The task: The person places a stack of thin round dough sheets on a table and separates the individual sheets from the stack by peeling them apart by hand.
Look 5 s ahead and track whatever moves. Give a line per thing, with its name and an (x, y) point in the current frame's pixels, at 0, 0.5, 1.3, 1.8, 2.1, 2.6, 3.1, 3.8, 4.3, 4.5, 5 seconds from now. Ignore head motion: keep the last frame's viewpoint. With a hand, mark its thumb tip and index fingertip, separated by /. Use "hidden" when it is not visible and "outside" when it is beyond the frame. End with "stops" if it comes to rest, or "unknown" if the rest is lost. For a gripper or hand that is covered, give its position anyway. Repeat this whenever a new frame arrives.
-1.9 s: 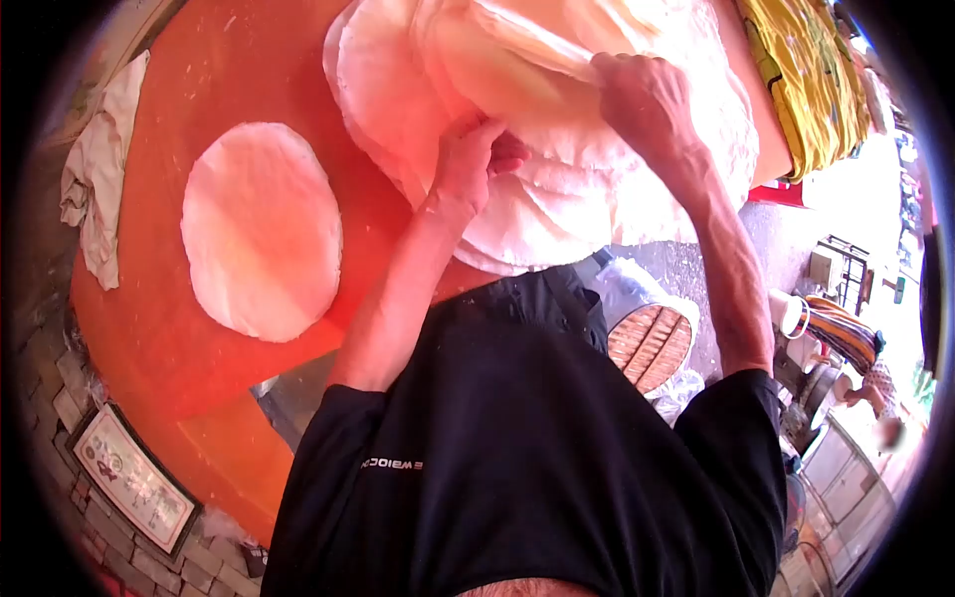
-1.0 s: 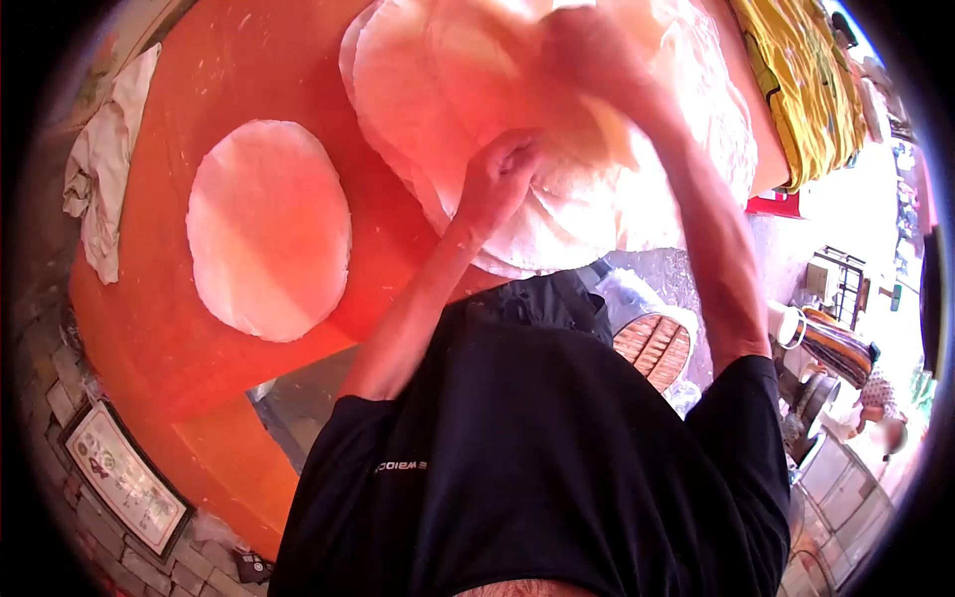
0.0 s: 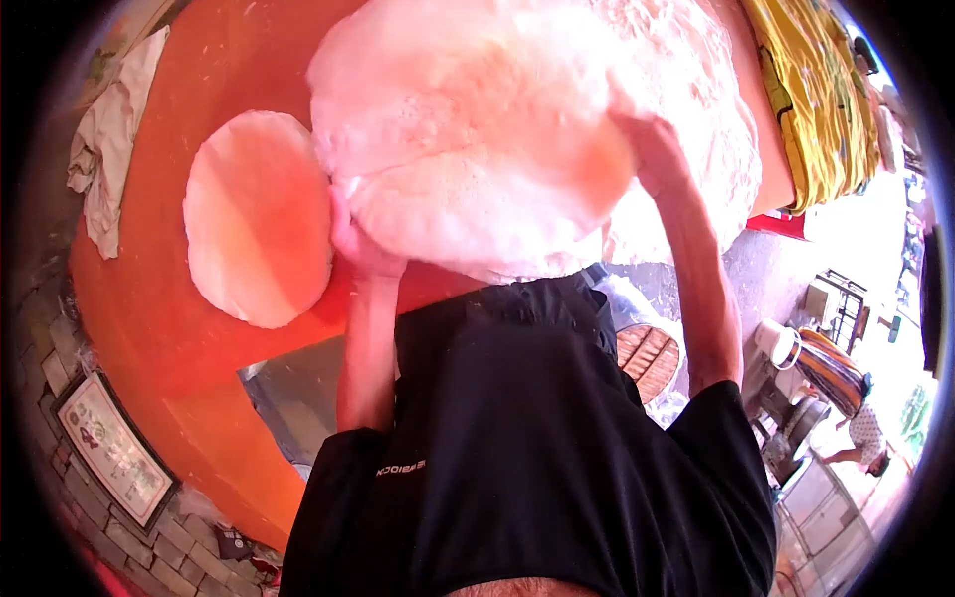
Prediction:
bunch of thin round dough sheets: (475, 127) (494, 129) (238, 235) (255, 232) (257, 220) stops
bunch of thin round dough sheets: hidden hidden (596, 81) (596, 81) (596, 81) (607, 66) (601, 87) (563, 90) (706, 74) (608, 79) (626, 148)
left hand: (338, 188)/(369, 155) (402, 182)/(402, 170) (201, 300)/(197, 287) (215, 299)/(215, 293) (215, 306)/(210, 302) (323, 246)/(315, 231) (490, 171)/(498, 171) (529, 164)/(543, 161) (522, 197)/(516, 186) (529, 216)/(525, 211) (566, 215)/(591, 217)
right hand: (619, 114)/(609, 112) (622, 98)/(603, 105) (270, 136)/(278, 139) (288, 165)/(305, 154) (381, 173)/(390, 119) (621, 174)/(616, 144) (734, 97)/(725, 81) (565, 188)/(567, 172) (725, 122)/(710, 102) (657, 157)/(646, 147) (659, 237)/(652, 223)

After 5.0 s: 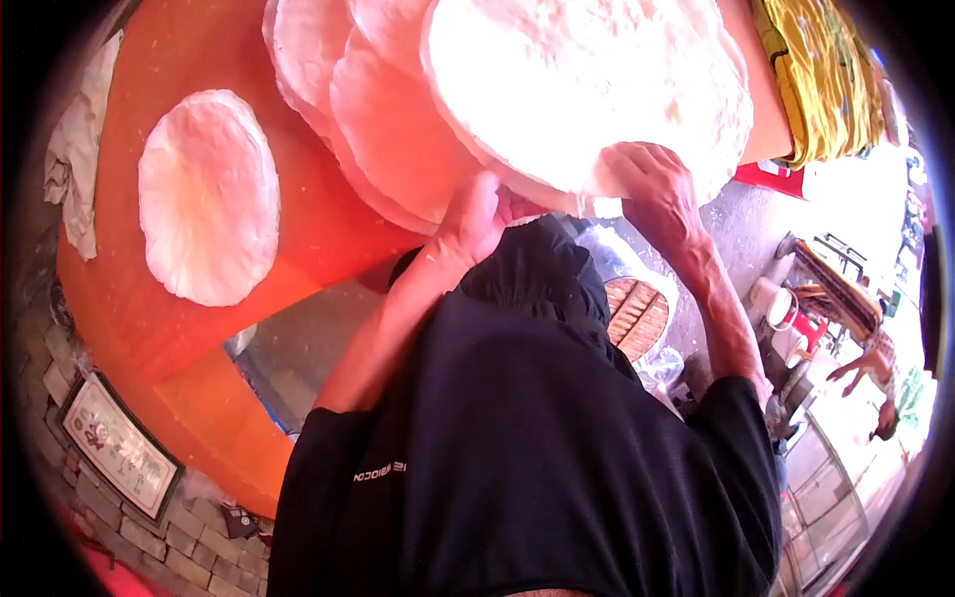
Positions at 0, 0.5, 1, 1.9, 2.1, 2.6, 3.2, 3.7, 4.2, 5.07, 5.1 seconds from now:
bunch of thin round dough sheets: (582, 78) (589, 53) (599, 15) (560, 51) (553, 66) (555, 61) outside outside outside (567, 65) (565, 58)
left hand: (507, 155)/(541, 156) (515, 115)/(568, 124) (541, 149)/(544, 145) (407, 115)/(425, 102) (415, 139)/(456, 128) (435, 122)/(482, 117) (416, 88)/(425, 90) (434, 69)/(437, 78) (405, 69)/(429, 69) (391, 140)/(398, 137) (376, 142)/(384, 139)
right hand: (625, 177)/(614, 160) (644, 144)/(637, 127) (700, 67)/(691, 47) (635, 153)/(613, 127) (586, 185)/(579, 174) (563, 183)/(566, 159) (577, 44)/(571, 42) (514, 57)/(510, 52) (525, 26)/(516, 21) unknown

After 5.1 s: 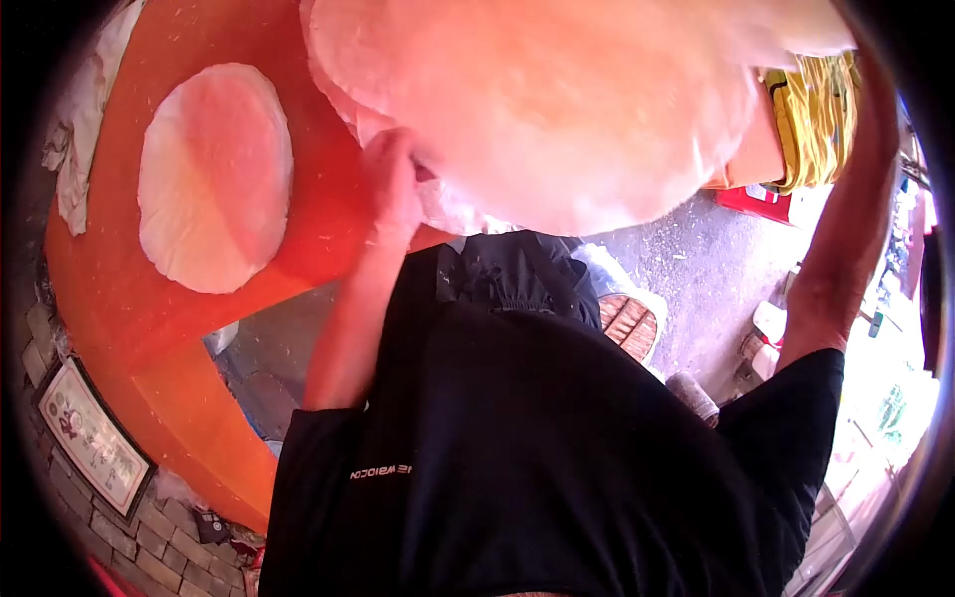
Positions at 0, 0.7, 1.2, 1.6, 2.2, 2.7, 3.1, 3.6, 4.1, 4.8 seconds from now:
bunch of thin round dough sheets: (597, 75) (433, 53) (428, 72) (416, 106) (434, 88) (416, 86) (191, 188) (214, 190) (212, 176) (212, 176)
bunch of thin round dough sheets: hidden hidden hidden hidden hidden hidden (584, 18) (584, 18) (584, 18) (602, 33)
left hand: (406, 133)/(413, 132) (397, 186)/(414, 180) (395, 180)/(413, 166) (303, 146)/(328, 117) (331, 146)/(326, 134) (292, 145)/(288, 129) (144, 266)/(142, 253) (177, 266)/(180, 261) (166, 297)/(161, 299) (510, 130)/(514, 127)

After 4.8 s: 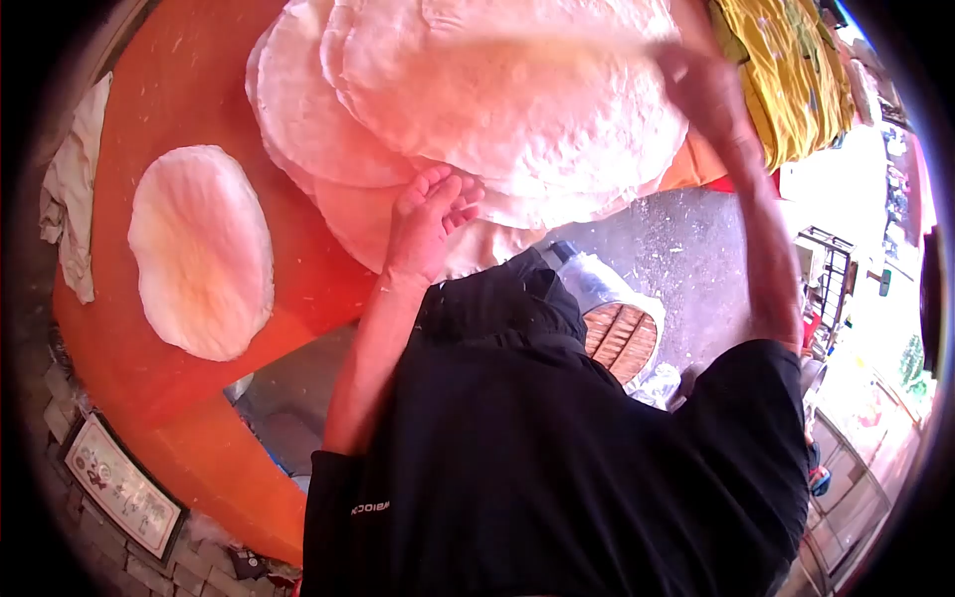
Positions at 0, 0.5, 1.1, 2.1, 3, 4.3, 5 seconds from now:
bunch of thin round dough sheets: (537, 52) (508, 61) (476, 71) (546, 62) (759, 22) (493, 26) (502, 42)
left hand: (449, 182)/(455, 177) (452, 161)/(455, 159) (438, 154)/(465, 157) (529, 170)/(530, 169) (490, 154)/(491, 146) (466, 110)/(475, 101) (469, 117)/(479, 110)
right hand: (657, 74)/(652, 63) (556, 120)/(546, 114) (494, 174)/(488, 122) (637, 99)/(618, 87) (738, 48)/(731, 27) (560, 52)/(550, 46) (541, 87)/(525, 71)

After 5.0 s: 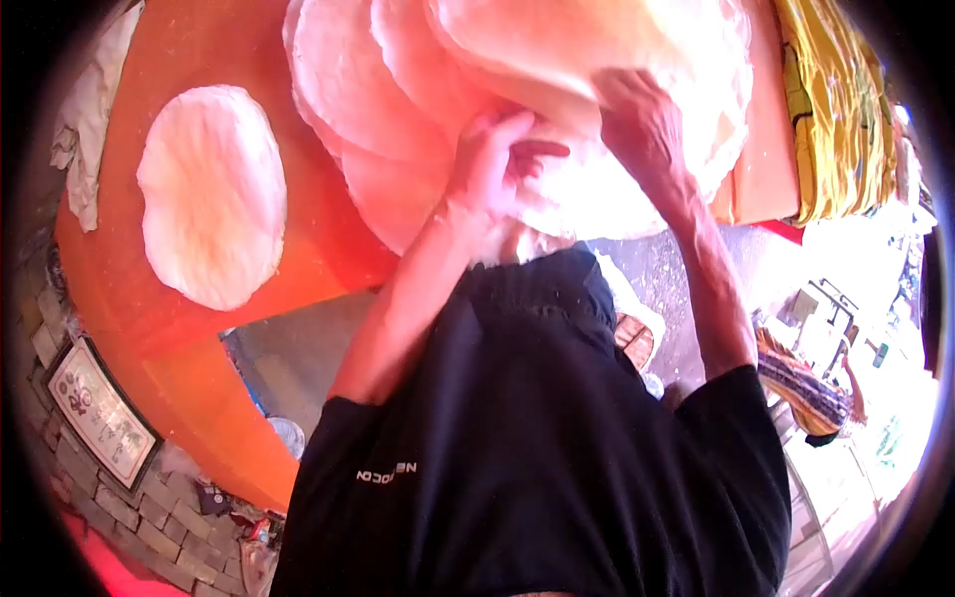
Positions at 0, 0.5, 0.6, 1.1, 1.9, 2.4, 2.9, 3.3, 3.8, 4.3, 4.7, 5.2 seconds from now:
bunch of thin round dough sheets: (575, 37) (577, 23) (624, 94) (649, 129) (583, 105) (568, 123) (633, 86) (524, 28) (494, 30) (503, 28) (568, 20) (575, 101)
left hand: (526, 113)/(537, 108) (516, 135)/(525, 123) (499, 163)/(508, 153) (575, 162)/(575, 172) (462, 176)/(492, 173) (465, 188)/(507, 185) (437, 147)/(449, 142) (433, 119)/(439, 117) (436, 109)/(464, 114) (430, 116)/(459, 117) (489, 186)/(494, 191) (477, 174)/(510, 171)
right hand: (608, 98)/(596, 77) (641, 69)/(626, 53) (726, 29)/(719, 22) (741, 30)/(743, 27) (569, 209)/(565, 204) (525, 236)/(531, 214) (707, 116)/(710, 100) (580, 93)/(568, 81) (525, 118)/(511, 99) (541, 84)/(530, 74) (604, 64)/(598, 61) (594, 208)/(582, 195)

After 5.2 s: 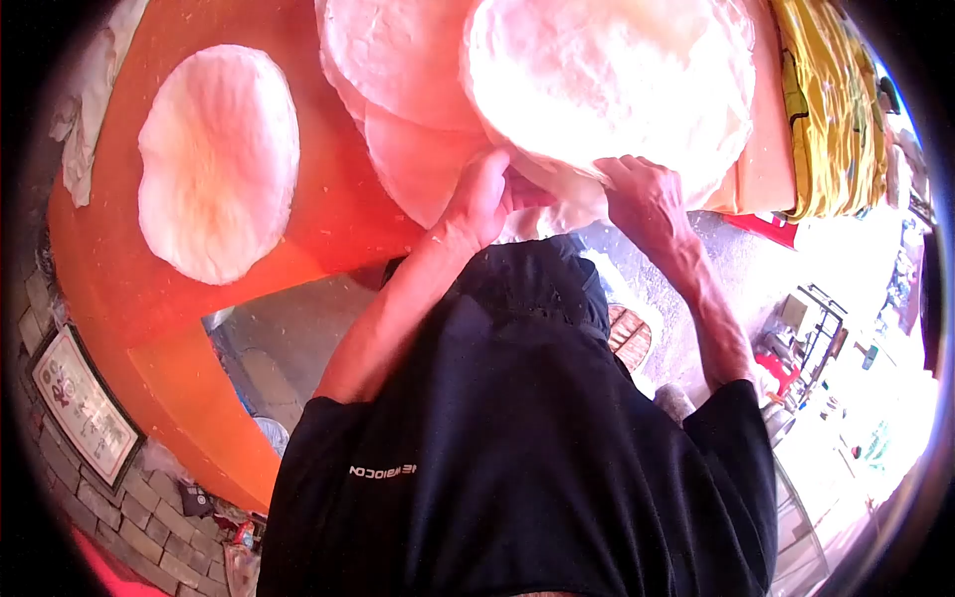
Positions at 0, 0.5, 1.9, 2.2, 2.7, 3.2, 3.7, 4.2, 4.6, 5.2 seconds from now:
bunch of thin round dough sheets: (604, 78) (610, 74) (428, 15) (436, 20) (448, 36) outside (462, 69) (449, 76) (208, 131) (208, 180)
left hand: (507, 140)/(537, 142) (504, 124)/(553, 135) (412, 108)/(437, 99) (397, 106)/(427, 95) (400, 109)/(415, 103) (239, 102)/(324, 49) (331, 129)/(336, 113) (337, 131)/(332, 122) (152, 211)/(150, 199) (164, 263)/(167, 258)
right hand: (619, 179)/(608, 167) (611, 173)/(612, 157) (457, 88)/(456, 74) (464, 107)/(451, 80) (457, 171)/(438, 115) outside (593, 38)/(597, 46) (601, 25)/(590, 15) outside (236, 75)/(250, 58)

